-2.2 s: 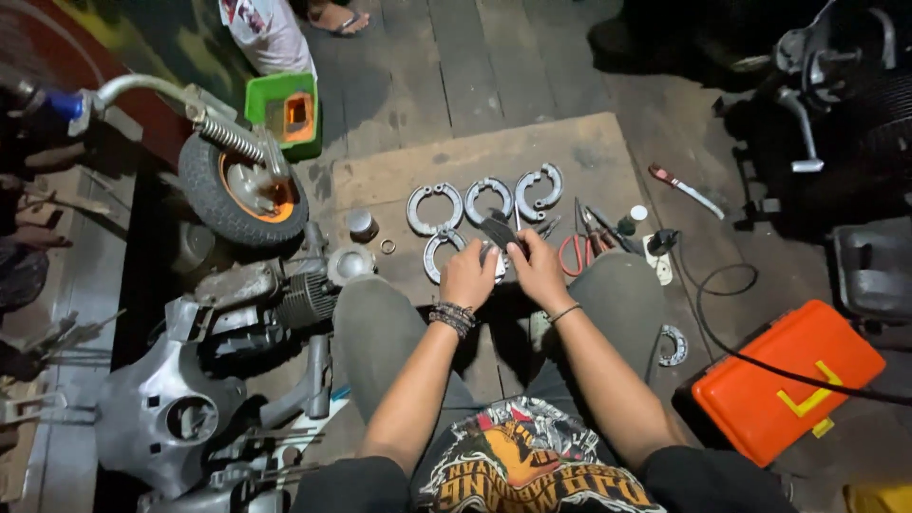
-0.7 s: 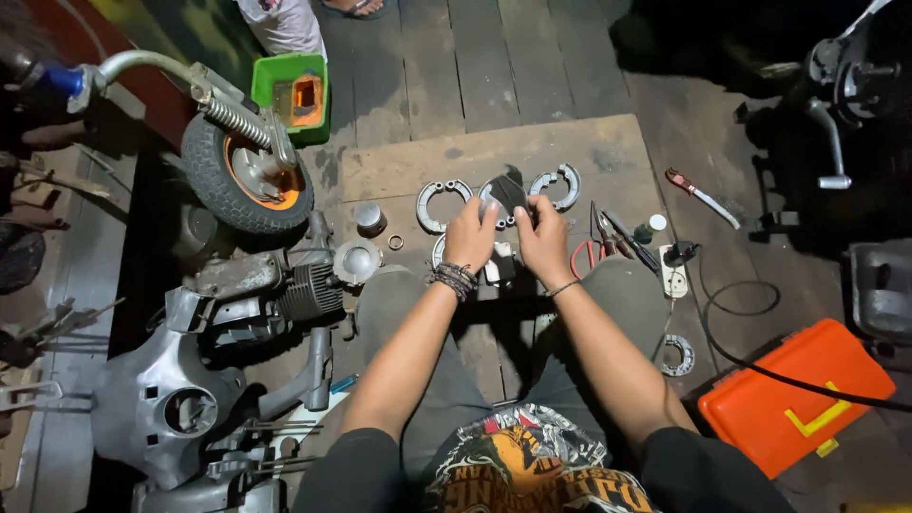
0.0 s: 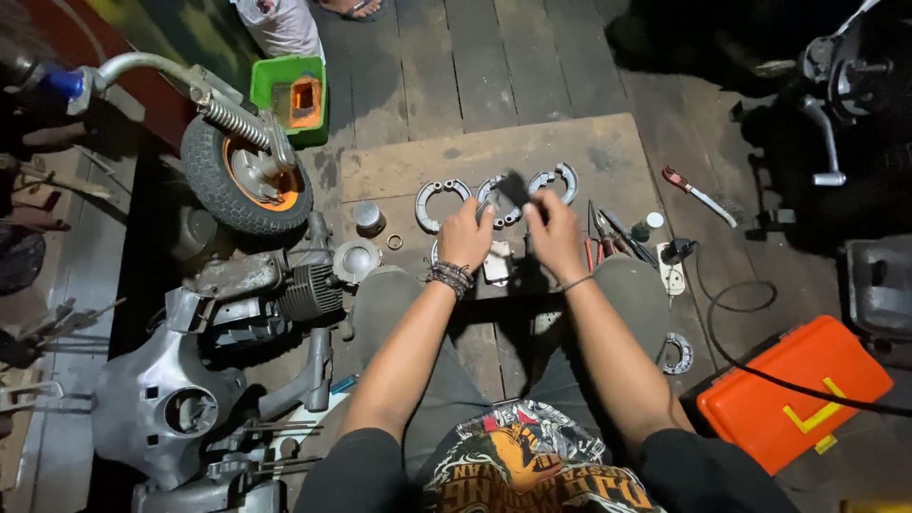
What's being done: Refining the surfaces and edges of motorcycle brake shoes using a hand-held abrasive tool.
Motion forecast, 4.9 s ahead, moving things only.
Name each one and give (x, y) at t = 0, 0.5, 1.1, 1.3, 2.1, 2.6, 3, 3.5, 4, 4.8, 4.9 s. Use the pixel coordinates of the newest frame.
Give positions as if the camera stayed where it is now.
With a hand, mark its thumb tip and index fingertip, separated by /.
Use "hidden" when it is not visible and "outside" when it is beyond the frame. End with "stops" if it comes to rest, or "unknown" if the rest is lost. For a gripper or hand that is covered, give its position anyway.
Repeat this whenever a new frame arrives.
right hand: (529, 207)/(528, 201) (523, 209)/(524, 203) (514, 217)/(509, 199) (531, 210)/(547, 183) (521, 221)/(524, 197) (527, 215)/(521, 201) (528, 214)/(523, 201) (525, 219)/(520, 210) stops

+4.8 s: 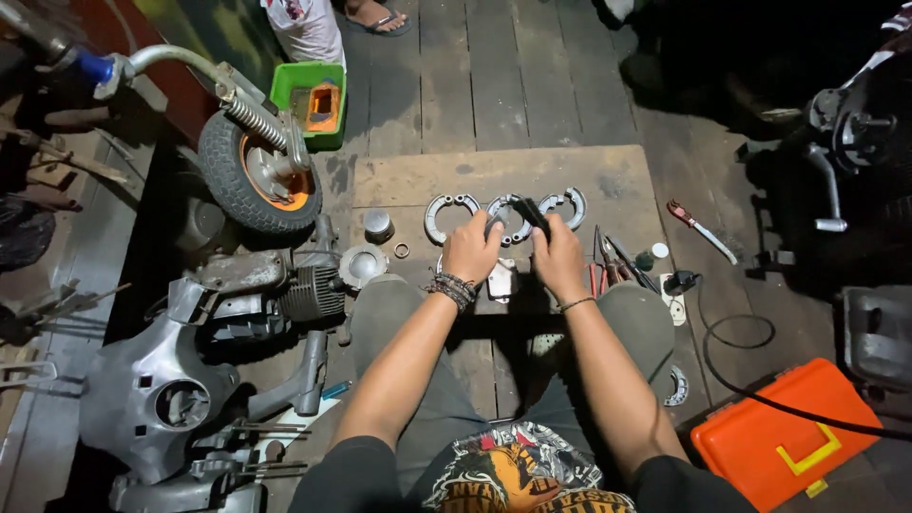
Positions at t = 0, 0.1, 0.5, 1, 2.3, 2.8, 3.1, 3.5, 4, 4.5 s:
folded dark sandpaper: (532, 214) (527, 217) (519, 228) (530, 212) (518, 227) (538, 208) (530, 214) (533, 213) (518, 232) (526, 215)
right hand: (537, 231)/(538, 224) (535, 234)/(534, 227) (524, 242)/(523, 234) (537, 229)/(538, 224) (520, 243)/(523, 235) (537, 229)/(541, 222) (535, 233)/(539, 226) (537, 230)/(542, 224) (523, 244)/(523, 240) (532, 234)/(537, 229)

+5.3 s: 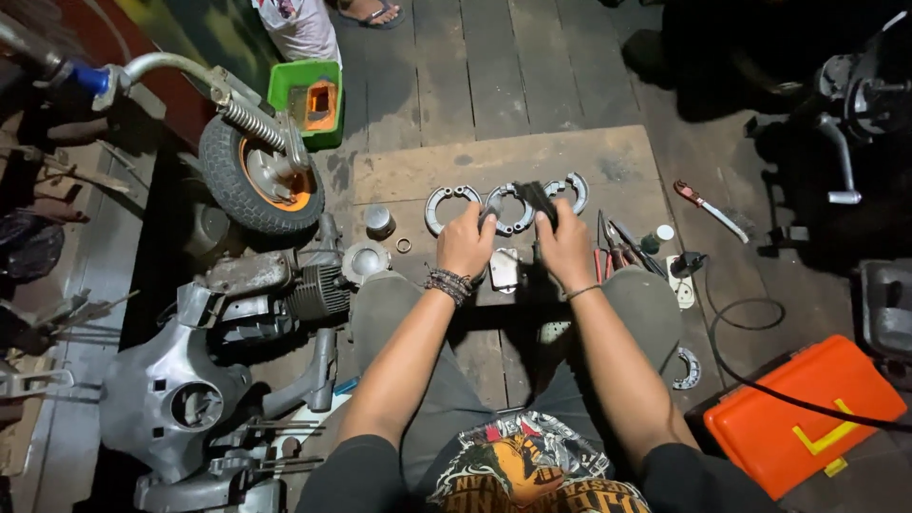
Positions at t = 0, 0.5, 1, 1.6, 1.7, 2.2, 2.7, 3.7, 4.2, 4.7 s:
folded dark sandpaper: (536, 198) (514, 218) (529, 199) (508, 211) (517, 201) (519, 199) (512, 211) (511, 203) (511, 209) (529, 188)
right hand: (540, 216)/(544, 215) (519, 235)/(525, 230) (542, 217)/(543, 207) (523, 225)/(521, 210) (536, 215)/(535, 200) (538, 214)/(534, 197) (522, 230)/(517, 205) (528, 220)/(522, 204) (526, 223)/(525, 206) (544, 205)/(542, 194)

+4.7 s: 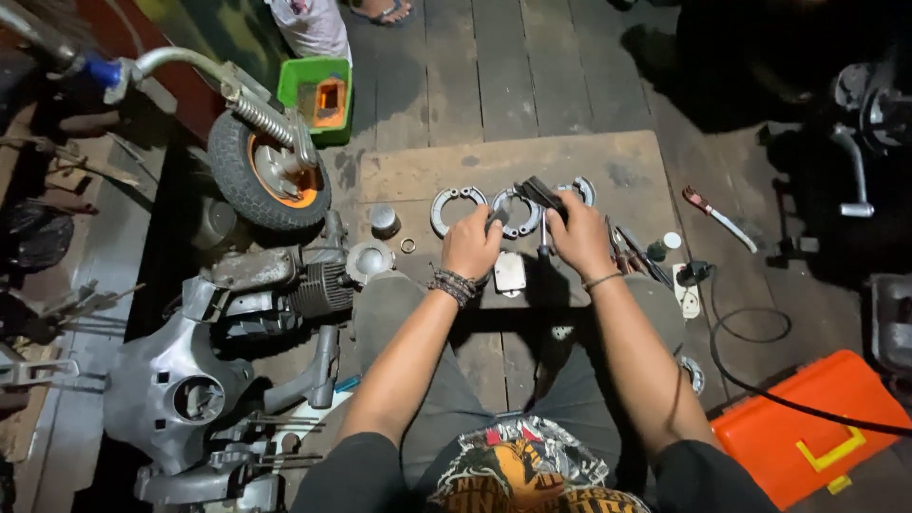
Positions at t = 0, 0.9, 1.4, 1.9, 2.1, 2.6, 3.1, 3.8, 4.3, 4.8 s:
folded dark sandpaper: (540, 194) (518, 215) (538, 196) (532, 195) (538, 190) (561, 188) (534, 208) (538, 205) (524, 213) (533, 204)
left hand: (496, 220)/(491, 218) (498, 223)/(492, 222) (494, 217)/(489, 210) (473, 196)/(484, 189) (474, 196)/(487, 187) (494, 217)/(480, 198) (500, 218)/(502, 219) (501, 220)/(497, 216) (500, 220)/(493, 216) (493, 219)/(488, 216)
right hand: (554, 211)/(553, 200) (529, 233)/(524, 221) (551, 214)/(551, 205) (535, 215)/(538, 206) (535, 213)/(537, 205) (551, 203)/(556, 201) (537, 222)/(539, 217) (541, 220)/(549, 223) (529, 225)/(533, 229) (539, 220)/(545, 217)

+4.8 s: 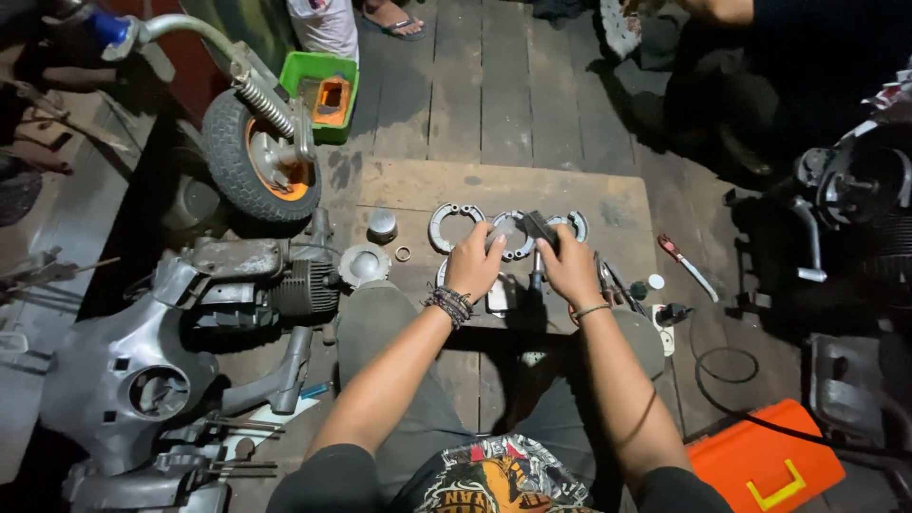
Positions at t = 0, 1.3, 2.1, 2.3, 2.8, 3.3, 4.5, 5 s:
folded dark sandpaper: (537, 227) (523, 238) (529, 231) (529, 231) (526, 232) (538, 197) (527, 216) (534, 210)
curved metal brake shoe: (494, 234) (492, 242) (494, 240) (495, 238) (494, 240) (507, 209) (502, 223) (504, 217)
left hand: (501, 238)/(494, 233) (501, 244)/(492, 239) (500, 246)/(491, 238) (498, 245)/(490, 236) (499, 247)/(491, 239) (512, 217)/(500, 215) (506, 228)/(500, 220) (504, 228)/(500, 220)
right hand: (542, 243)/(547, 240) (531, 252)/(530, 243) (536, 247)/(539, 236) (537, 244)/(539, 234) (533, 247)/(536, 236) (545, 211)/(554, 218) (533, 230)/(544, 237) (539, 222)/(551, 228)

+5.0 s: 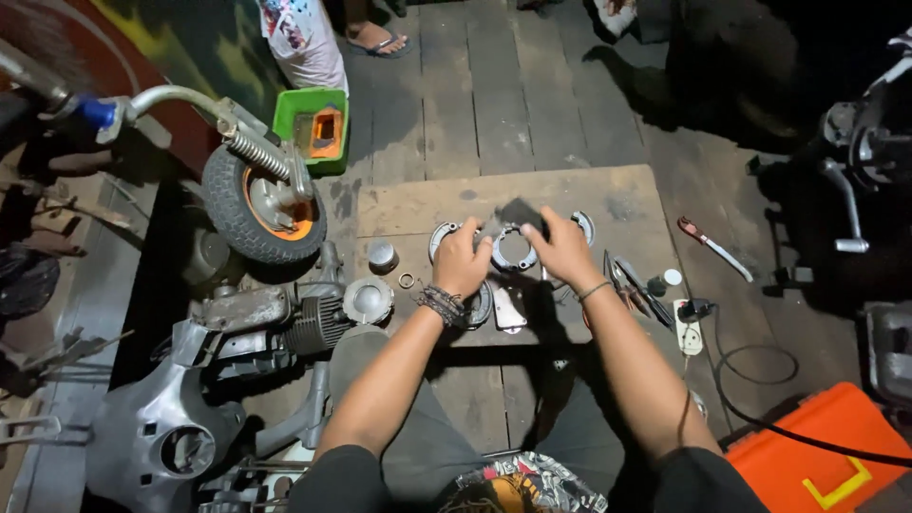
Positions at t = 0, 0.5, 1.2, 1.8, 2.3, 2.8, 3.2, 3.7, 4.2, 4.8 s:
folded dark sandpaper: (519, 215) (532, 205) (528, 204) (511, 223) (533, 202) (507, 230) (509, 226) (527, 204) (508, 229) (518, 217)
right hand: (525, 228)/(540, 232) (536, 215)/(550, 225) (534, 219)/(543, 220) (516, 235)/(520, 227) (537, 216)/(548, 225) (514, 245)/(523, 244) (517, 239)/(528, 239) (534, 218)/(543, 224) (513, 243)/(526, 243) (524, 234)/(536, 237)

